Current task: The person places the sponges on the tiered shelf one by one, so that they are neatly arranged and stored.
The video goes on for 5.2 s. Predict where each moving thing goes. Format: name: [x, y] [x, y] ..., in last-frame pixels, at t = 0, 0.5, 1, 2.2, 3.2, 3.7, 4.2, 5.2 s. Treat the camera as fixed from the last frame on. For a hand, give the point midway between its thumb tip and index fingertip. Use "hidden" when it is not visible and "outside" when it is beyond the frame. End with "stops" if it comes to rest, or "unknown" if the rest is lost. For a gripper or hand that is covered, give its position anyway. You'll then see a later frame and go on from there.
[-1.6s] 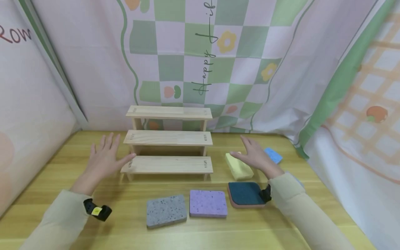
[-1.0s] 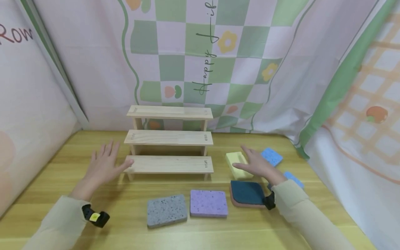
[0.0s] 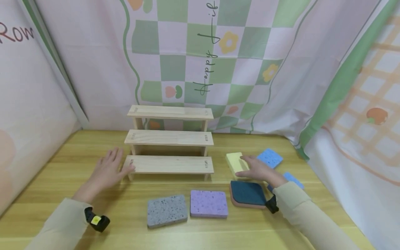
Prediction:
yellow sponge: [239, 165] [239, 165] [238, 164] [247, 141] [239, 119] [223, 114] [202, 113] [170, 114]
right hand: [246, 165] [245, 167] [247, 168] [260, 143] [253, 122] [238, 117] [218, 115] [185, 117]

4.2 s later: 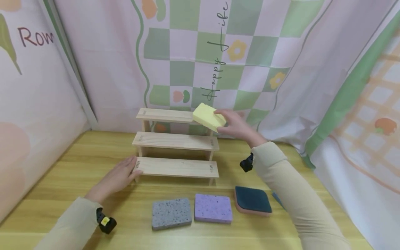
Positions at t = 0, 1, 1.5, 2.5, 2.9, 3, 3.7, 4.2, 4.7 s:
yellow sponge: [209, 117] [178, 118] [166, 116] [162, 112] stops
right hand: [224, 121] [192, 121] [180, 119] [179, 114] [179, 114] [180, 114] [182, 113] [189, 112] [206, 112]

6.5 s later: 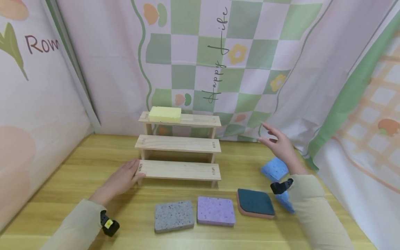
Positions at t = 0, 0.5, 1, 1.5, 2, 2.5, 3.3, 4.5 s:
right hand: [269, 130] [278, 140] [282, 151] [283, 159] [280, 164] [277, 166] stops

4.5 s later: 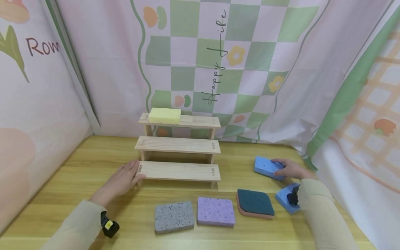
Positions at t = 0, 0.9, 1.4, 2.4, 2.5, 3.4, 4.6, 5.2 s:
blue sponge: [269, 168] [269, 150] [257, 138] [230, 126] [227, 125] [216, 120] [201, 118] [199, 117]
right hand: [279, 168] [280, 150] [268, 138] [241, 125] [239, 124] [228, 120] [213, 118] [211, 118]

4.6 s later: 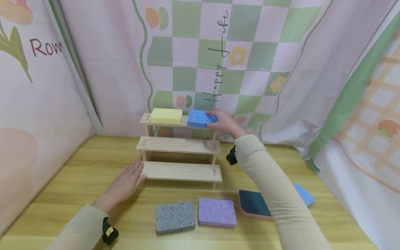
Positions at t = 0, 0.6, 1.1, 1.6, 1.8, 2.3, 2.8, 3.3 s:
right hand: [214, 118] [212, 118] [211, 119] [213, 117] [215, 117] [219, 120] [222, 129] [220, 145]

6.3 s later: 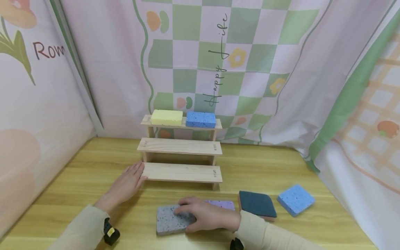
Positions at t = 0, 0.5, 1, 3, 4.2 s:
gray speckled sponge: [176, 219] [175, 214] [173, 200] [167, 140] [167, 143]
right hand: [187, 222] [187, 217] [186, 201] [179, 143] [178, 144]

